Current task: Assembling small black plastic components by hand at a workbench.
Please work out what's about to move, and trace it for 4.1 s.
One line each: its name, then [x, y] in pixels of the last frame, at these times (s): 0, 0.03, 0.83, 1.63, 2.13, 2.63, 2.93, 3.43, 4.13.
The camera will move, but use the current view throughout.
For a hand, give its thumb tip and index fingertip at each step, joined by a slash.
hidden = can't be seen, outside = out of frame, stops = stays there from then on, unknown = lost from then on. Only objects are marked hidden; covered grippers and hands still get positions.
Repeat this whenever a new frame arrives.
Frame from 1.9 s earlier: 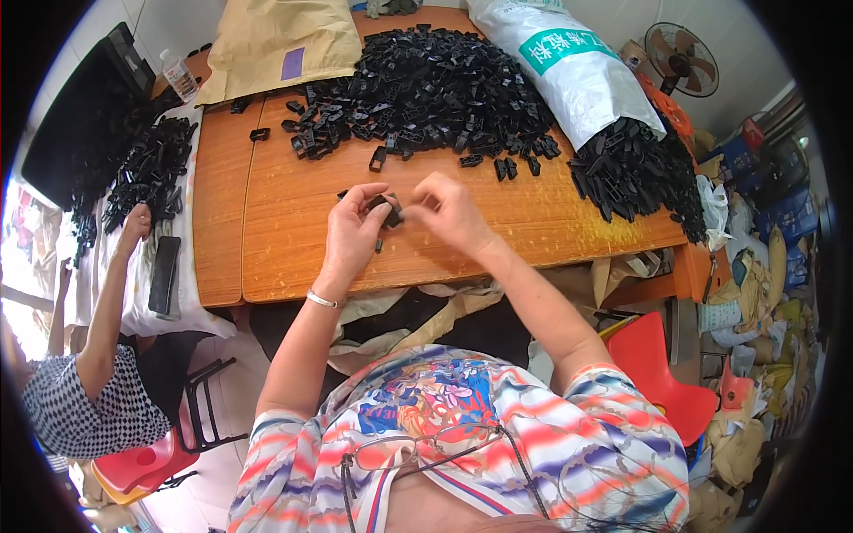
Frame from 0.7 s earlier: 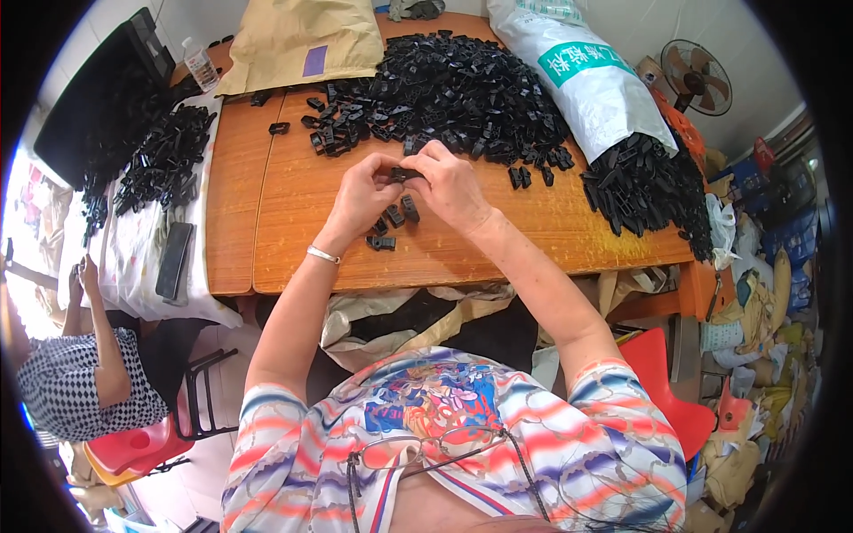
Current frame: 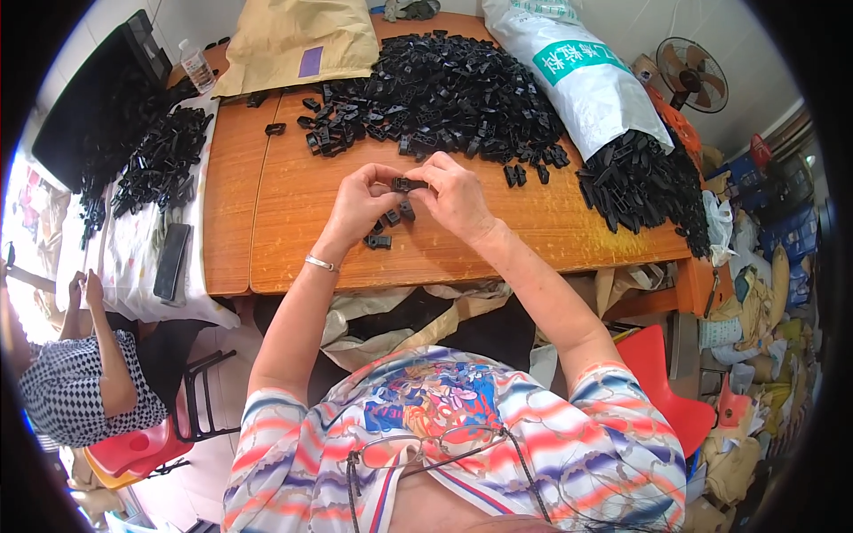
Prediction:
black plastic clip frame: [401, 185] [401, 185] [355, 189] [355, 189] [355, 189] [355, 189] [355, 189] hidden hidden
black plastic clip frame: hidden hidden hidden [346, 164] [332, 168] [331, 156] [336, 159] [379, 172] [383, 168]
black plastic clip insert: hidden hidden hidden [421, 164] [407, 178] [407, 185] [407, 182] [391, 168] [397, 165]
left hand: [401, 194]/[397, 177] [401, 194]/[397, 177] [370, 180]/[367, 173] [351, 167]/[351, 147] [343, 172]/[343, 155] [332, 161]/[324, 147] [338, 170]/[325, 158] [390, 183]/[376, 166] [381, 176]/[385, 159]
right hand: [417, 192]/[411, 176] [417, 193]/[412, 176] [435, 165]/[438, 157] [424, 171]/[427, 156] [410, 187]/[411, 172] [410, 193]/[412, 179] [408, 191]/[410, 176] [390, 178]/[395, 162] [395, 175]/[400, 158]

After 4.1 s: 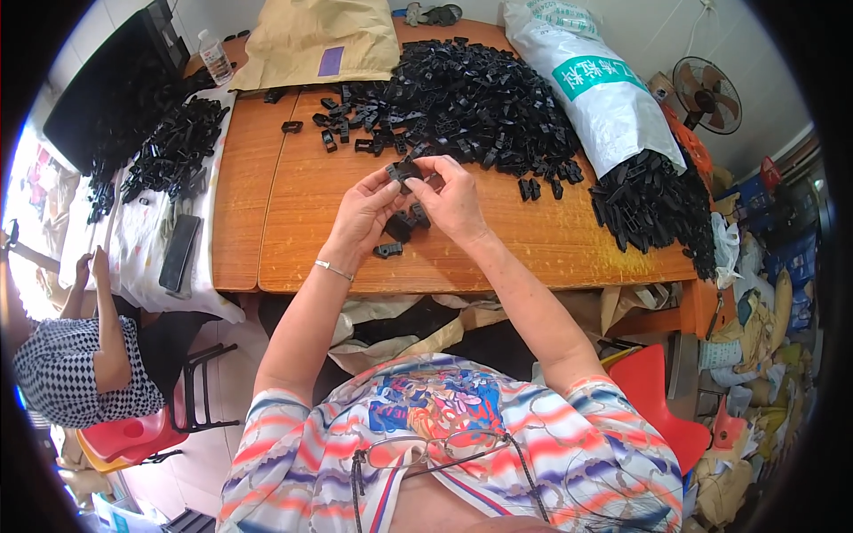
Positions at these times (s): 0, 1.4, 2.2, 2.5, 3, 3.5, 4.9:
black plastic clip frame: [397, 173] [389, 195] [371, 196] [371, 196] [371, 196] hidden hidden
black plastic clip frame: [364, 145] [364, 145] [361, 149] [355, 163] [373, 164] [386, 187] hidden
black plastic clip insert: hidden [433, 171] [434, 181] [442, 177] [406, 169] [398, 185] hidden
left hand: [395, 182]/[399, 165] [398, 193]/[393, 176] [359, 155]/[355, 140] [353, 168]/[350, 155] [371, 173]/[363, 161] [390, 196]/[387, 177] [379, 167]/[374, 153]
right hand: [409, 181]/[415, 165] [401, 209]/[407, 195] [439, 189]/[432, 173] [447, 182]/[444, 169] [410, 176]/[408, 160] [405, 191]/[394, 173] [426, 188]/[434, 172]

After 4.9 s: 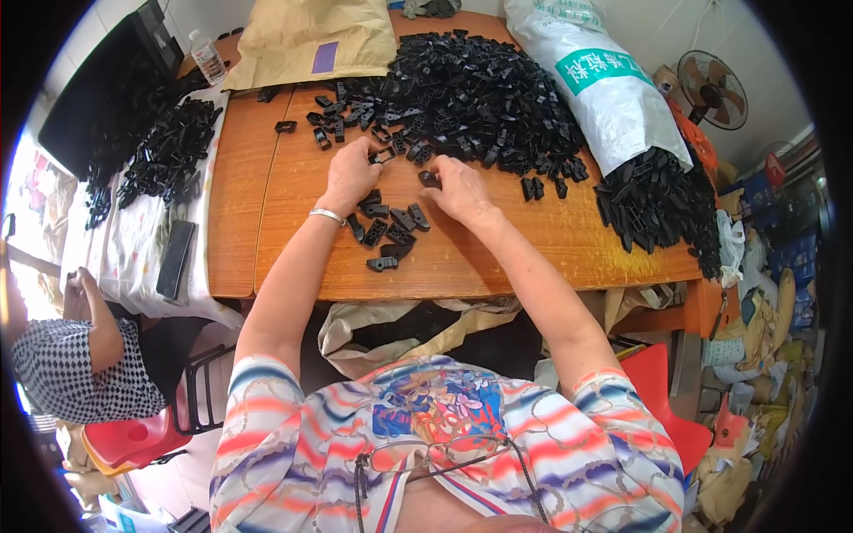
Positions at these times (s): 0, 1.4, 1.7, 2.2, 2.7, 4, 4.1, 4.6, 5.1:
black plastic clip frame: [382, 156] [378, 159] [390, 158] [394, 163] [392, 183] [405, 211] [406, 210] hidden hidden
black plastic clip insert: [428, 179] [424, 174] [410, 155] [405, 165] [404, 183] hidden hidden hidden hidden
black plastic clip frame: hidden hidden [363, 157] [363, 157] [363, 157] [363, 157] [363, 157] [367, 154] [383, 166]
left hand: [379, 166]/[374, 152] [366, 154]/[375, 152] [380, 159]/[387, 151] [387, 168]/[393, 156] [380, 160]/[402, 164] [405, 204]/[409, 210] [403, 208]/[402, 210] [362, 160]/[359, 142] [384, 175]/[378, 161]
right hand: [428, 188]/[436, 171] [425, 175]/[433, 163] [414, 167]/[418, 156] [406, 174]/[410, 160] [418, 185]/[409, 173] [411, 220]/[409, 202] [414, 217]/[411, 202] [421, 155]/[417, 149] [402, 168]/[398, 144]

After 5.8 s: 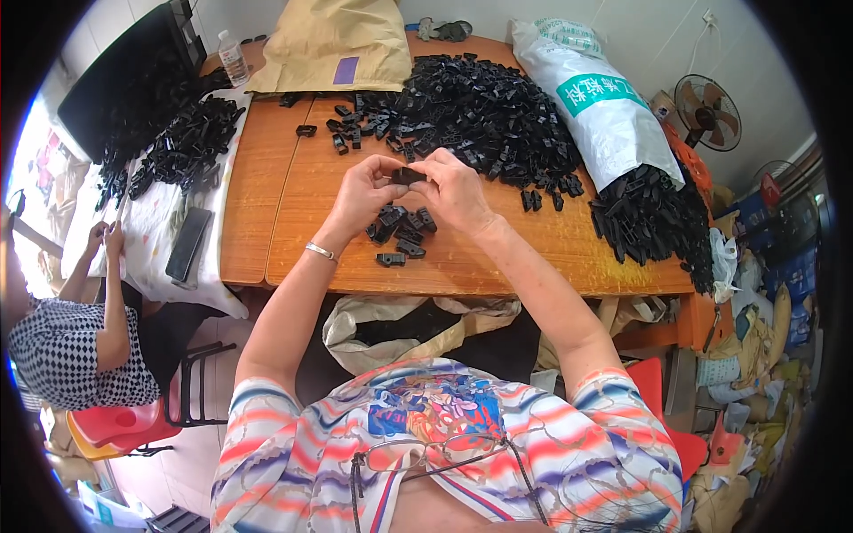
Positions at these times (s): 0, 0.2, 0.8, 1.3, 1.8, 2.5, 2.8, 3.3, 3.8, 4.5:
black plastic clip frame: [401, 176] [404, 184] [410, 230] [449, 255] stops
black plastic clip frame: hidden hidden hidden [343, 146] [364, 176] [381, 181] [386, 193] [389, 188] [394, 195] hidden
black plastic clip insert: hidden hidden hidden [410, 150] [408, 177] [395, 179] [397, 196] [404, 190] [409, 197] hidden
left hand: [403, 186]/[401, 169] [405, 189]/[404, 172] [376, 186]/[374, 178] [338, 150]/[341, 139] [361, 181]/[355, 171] [382, 191]/[379, 176] [388, 198]/[388, 186] [390, 194]/[390, 182] [398, 197]/[397, 188] [398, 154]/[381, 142]
right hand: [417, 184]/[413, 166] [416, 192]/[412, 175] [412, 217]/[421, 209] [410, 161]/[419, 151] [411, 181]/[417, 169] [394, 185]/[394, 173] [396, 199]/[399, 185] [395, 204]/[400, 196] [404, 206]/[409, 197] [431, 138]/[428, 135]

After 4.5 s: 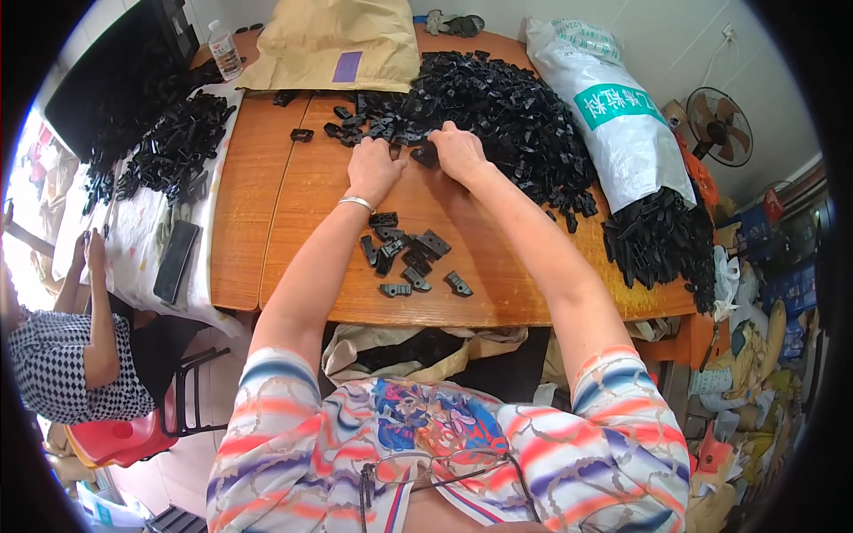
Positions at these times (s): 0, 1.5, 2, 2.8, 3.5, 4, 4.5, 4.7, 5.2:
black plastic clip frame: [395, 152] [402, 169] [401, 214] [394, 215] [419, 199] [419, 199] hidden hidden hidden
black plastic clip insert: [429, 141] [413, 175] hidden hidden hidden hidden hidden hidden hidden
black plastic clip frame: hidden hidden hidden hidden [418, 161] [406, 159] [405, 179] [393, 203] hidden
black plastic clip insert: hidden hidden hidden [457, 158] [456, 161] [420, 163] hidden hidden hidden
left hand: [399, 161]/[380, 146] [398, 177]/[398, 158] [401, 197]/[400, 197] [407, 217]/[393, 209] [409, 165]/[412, 161] [403, 166]/[408, 154] [413, 180]/[409, 173] [399, 206]/[396, 203] [377, 172]/[372, 166]
right hand: [436, 144]/[432, 140] [416, 181]/[415, 165] [395, 228]/[416, 213] [455, 164]/[458, 155] [463, 166]/[463, 156] [424, 174]/[425, 155] [413, 196]/[424, 183] [412, 218]/[424, 205] [444, 172]/[452, 161]

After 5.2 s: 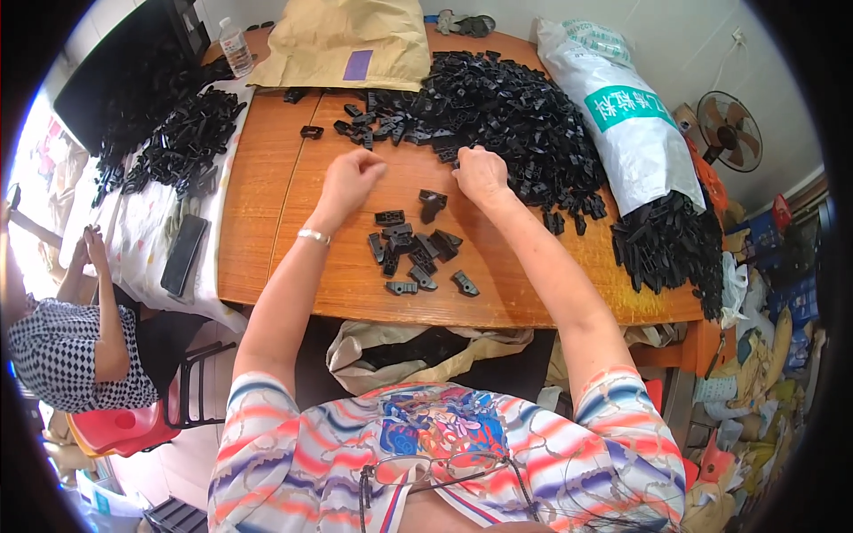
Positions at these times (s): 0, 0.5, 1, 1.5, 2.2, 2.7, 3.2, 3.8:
black plastic clip frame: [464, 284] [464, 284] [464, 284] [464, 284] [464, 284] [464, 284] [460, 309] hidden
black plastic clip frame: hidden [371, 143] [388, 178] [398, 185] [416, 218] hidden hidden hidden
black plastic clip insert: [457, 163] [440, 160] [408, 177] [415, 184] [432, 219] hidden hidden hidden
bunch of assembled black clips: [413, 249] [413, 249] [413, 249] [413, 249] [413, 249] [414, 250] [409, 291] [395, 351]
left hand: [390, 170]/[385, 164] [368, 144]/[359, 134] [398, 189]/[400, 167] [407, 201]/[407, 176] [401, 219]/[401, 200] [410, 218]/[404, 189] [417, 255]/[413, 222] [397, 348]/[402, 331]
right hand: [456, 172]/[464, 162] [448, 164]/[441, 156] [417, 176]/[411, 170] [414, 193]/[412, 173] [425, 229]/[431, 209] [417, 214]/[423, 186] [414, 244]/[417, 229] [405, 346]/[402, 335]

